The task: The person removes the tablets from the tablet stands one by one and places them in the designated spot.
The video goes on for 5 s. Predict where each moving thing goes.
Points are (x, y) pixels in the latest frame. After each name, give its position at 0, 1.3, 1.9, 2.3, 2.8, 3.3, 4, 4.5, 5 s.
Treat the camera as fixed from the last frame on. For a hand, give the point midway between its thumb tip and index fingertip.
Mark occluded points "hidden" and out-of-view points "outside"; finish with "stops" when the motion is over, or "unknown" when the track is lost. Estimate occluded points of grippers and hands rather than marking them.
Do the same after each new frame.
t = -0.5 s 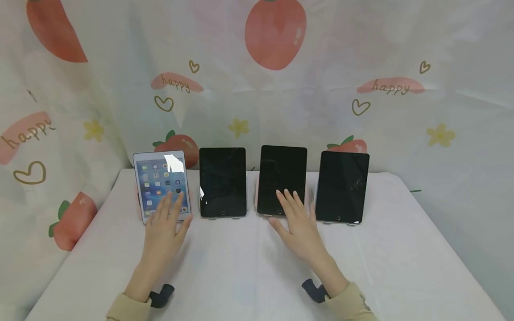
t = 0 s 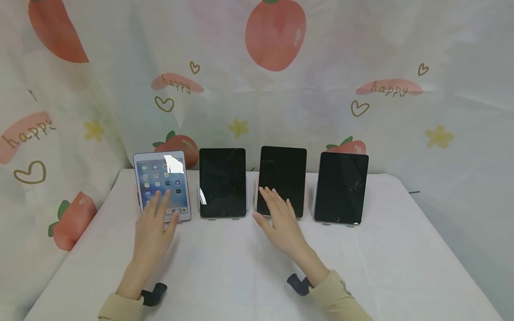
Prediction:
left hand: (183, 202) (162, 191) (151, 183) (146, 176) (142, 170) stops
right hand: (266, 201) (231, 186) (217, 177) (207, 171) (198, 163) (194, 161) stops

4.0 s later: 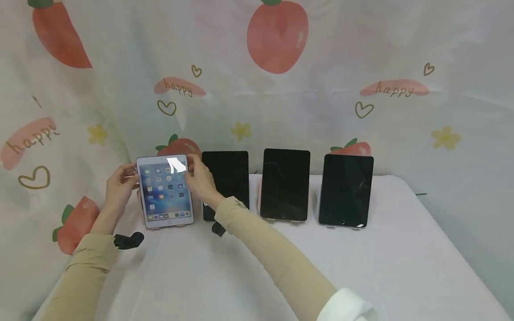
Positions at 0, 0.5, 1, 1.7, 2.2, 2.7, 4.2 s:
white tablet with lit screen: (165, 191) (164, 192) (162, 192) (159, 195) (160, 209) (160, 225) (157, 263)
left hand: (147, 169) (148, 169) (144, 170) (139, 173) (139, 183) (141, 194) (145, 228)
right hand: (197, 164) (197, 165) (193, 165) (192, 168) (194, 180) (195, 194) (196, 226)

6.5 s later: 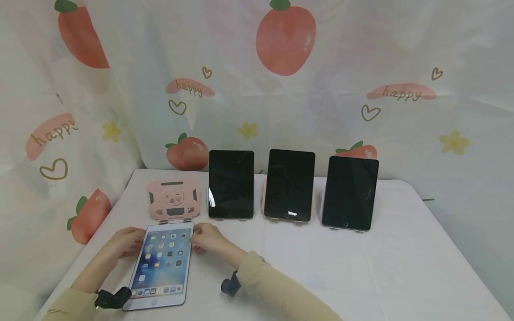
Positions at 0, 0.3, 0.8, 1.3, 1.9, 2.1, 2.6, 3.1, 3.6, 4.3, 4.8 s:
white tablet with lit screen: (162, 263) (173, 265) stops
left hand: (155, 231) (160, 229) (176, 222) (191, 214) (205, 202) (209, 199) (213, 190) (216, 181) (218, 170) (217, 161) (219, 164)
right hand: (201, 234) (201, 239) (214, 231) (229, 220) (249, 207) (256, 203) (263, 192) (267, 178) (267, 167) (263, 161) (262, 161)

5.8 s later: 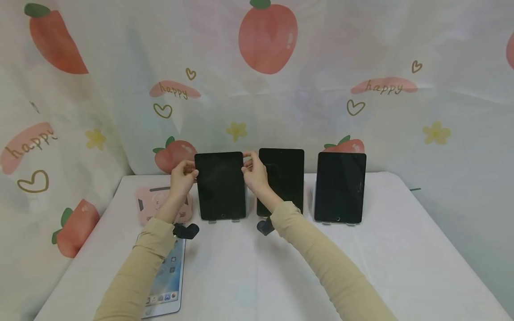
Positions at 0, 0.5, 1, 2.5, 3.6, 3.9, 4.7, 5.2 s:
black tablet: (221, 185) (216, 191) (214, 209) (214, 257) (216, 264) stops
left hand: (206, 167) (201, 171) (198, 187) (200, 230) (203, 235) (204, 235) (204, 235) (208, 230)
right hand: (251, 161) (248, 165) (246, 182) (249, 223) (251, 232) stops

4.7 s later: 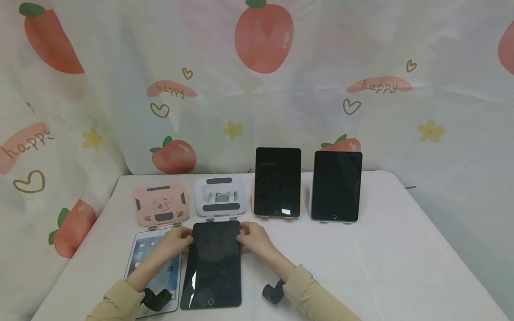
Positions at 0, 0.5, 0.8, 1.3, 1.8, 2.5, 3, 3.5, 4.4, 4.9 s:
left hand: (202, 234) (206, 229) (216, 224) (230, 213) (241, 205) (255, 190) (261, 178) (263, 166) (265, 161) (266, 161)
right hand: (249, 231) (251, 230) (258, 226) (272, 218) (289, 207) (310, 186) (313, 170) (312, 162) (308, 157) (309, 155)

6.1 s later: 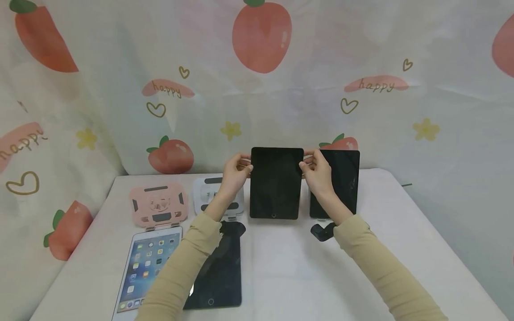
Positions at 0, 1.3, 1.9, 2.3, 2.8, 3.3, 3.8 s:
black tablet: (275, 183) (278, 227) (279, 244) (279, 252) (278, 256) stops
left hand: (262, 162) (263, 200) (263, 216) (262, 222) (262, 225) (262, 228) (262, 230)
right hand: (309, 158) (312, 197) (312, 213) (311, 220) (309, 224) (309, 229) (308, 230)

